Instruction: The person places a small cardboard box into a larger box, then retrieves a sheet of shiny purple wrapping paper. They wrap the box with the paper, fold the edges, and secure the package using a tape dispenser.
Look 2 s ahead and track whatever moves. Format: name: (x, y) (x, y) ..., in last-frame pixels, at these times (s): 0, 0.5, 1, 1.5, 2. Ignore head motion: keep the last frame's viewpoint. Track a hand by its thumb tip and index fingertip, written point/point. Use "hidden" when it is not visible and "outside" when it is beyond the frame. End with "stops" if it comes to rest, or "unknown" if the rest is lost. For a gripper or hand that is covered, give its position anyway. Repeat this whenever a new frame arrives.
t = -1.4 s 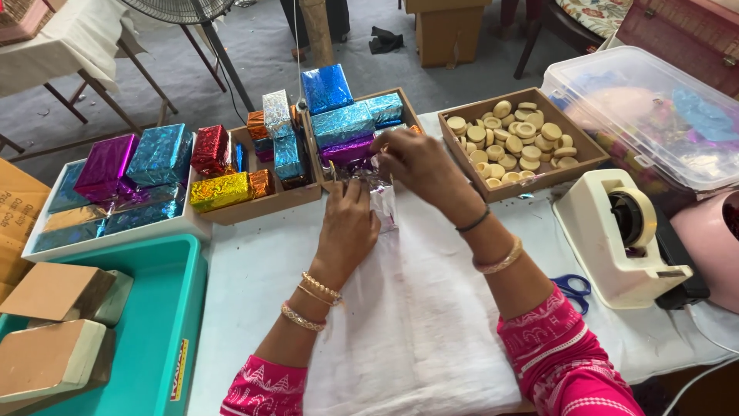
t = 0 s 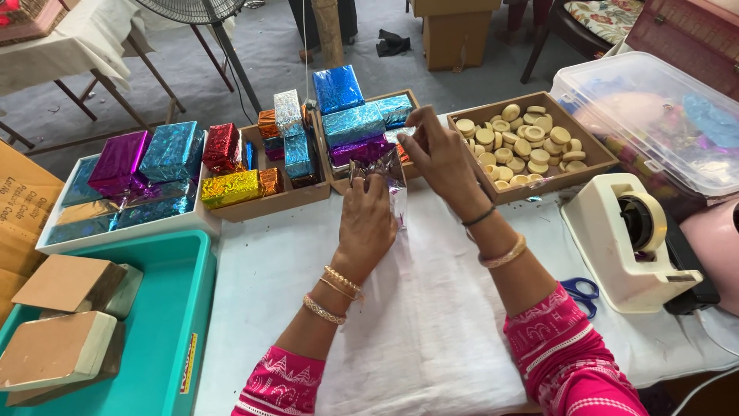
left hand: (387, 212)/(378, 187) (385, 210)/(378, 184) (377, 204)/(366, 165) (359, 189)/(338, 184) (362, 190)/(354, 181)
right hand: (403, 131)/(416, 120) (389, 172)/(392, 156) (384, 183)/(378, 166) (383, 186)/(374, 172) (387, 185)/(366, 162)

